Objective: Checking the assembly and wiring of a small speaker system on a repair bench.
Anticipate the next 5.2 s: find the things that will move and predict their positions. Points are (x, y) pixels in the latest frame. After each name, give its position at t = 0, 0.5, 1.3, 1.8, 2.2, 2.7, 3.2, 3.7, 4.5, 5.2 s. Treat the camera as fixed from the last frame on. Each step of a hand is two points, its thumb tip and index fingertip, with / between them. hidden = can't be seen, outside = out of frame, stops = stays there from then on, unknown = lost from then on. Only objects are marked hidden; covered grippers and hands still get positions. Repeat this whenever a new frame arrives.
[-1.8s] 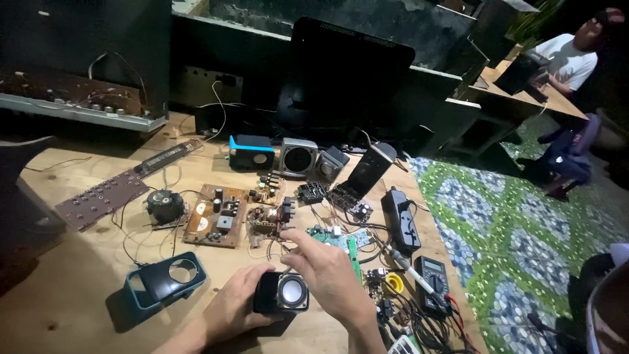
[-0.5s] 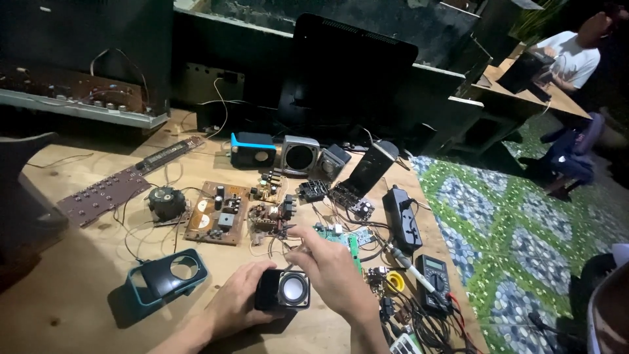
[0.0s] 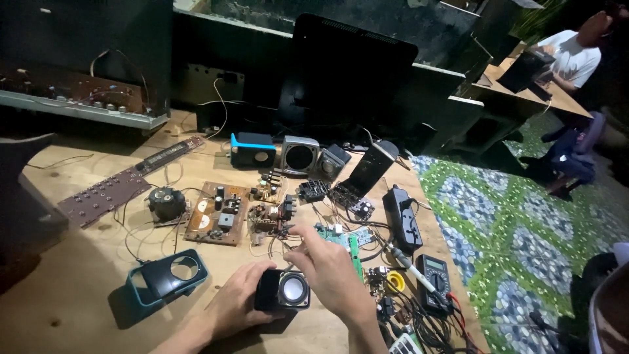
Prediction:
right hand: (288, 255)/(290, 237) (293, 265)/(284, 251) (293, 267)/(286, 242) (294, 261)/(287, 236) (290, 257)/(286, 230) (291, 258)/(287, 247) (293, 242)/(295, 250) (288, 257)/(284, 247) (294, 255)/(291, 247) (296, 255)/(293, 244)

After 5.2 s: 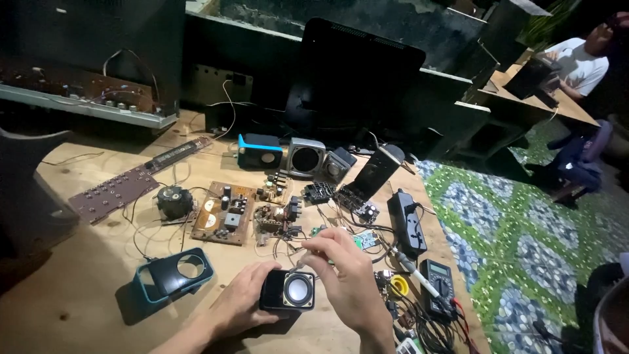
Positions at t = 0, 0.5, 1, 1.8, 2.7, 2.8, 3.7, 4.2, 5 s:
right hand: (305, 257)/(302, 246) (304, 257)/(299, 246) (305, 255)/(302, 248) (300, 251)/(298, 243) (293, 253)/(311, 259) (296, 251)/(297, 252) (299, 257)/(294, 256) (296, 253)/(303, 257) (294, 256)/(292, 226)

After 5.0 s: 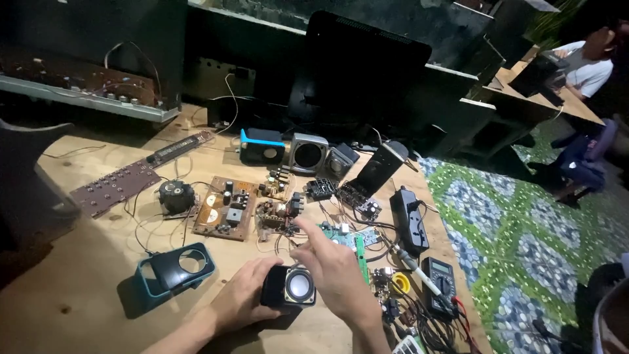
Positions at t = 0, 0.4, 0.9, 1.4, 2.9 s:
right hand: (296, 251)/(293, 221) (306, 255)/(294, 235) (302, 253)/(292, 231) (301, 250)/(293, 227) (304, 249)/(308, 241)

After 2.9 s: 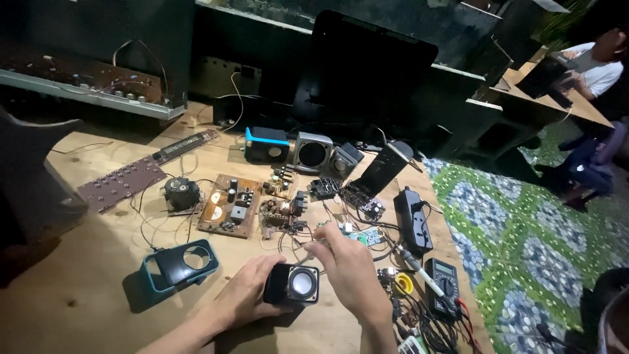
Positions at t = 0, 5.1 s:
left hand: (291, 311)/(285, 261) outside
right hand: (308, 247)/(312, 240) (299, 237)/(298, 220)

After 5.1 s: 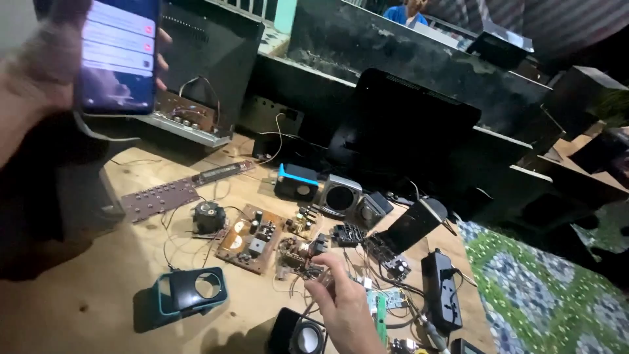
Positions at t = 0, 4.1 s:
small thin screwdriver: (314, 298) (324, 307)
left hand: outside/(164, 39) (226, 306)/(235, 277)
right hand: (310, 283)/(312, 264) (322, 290)/(322, 270)

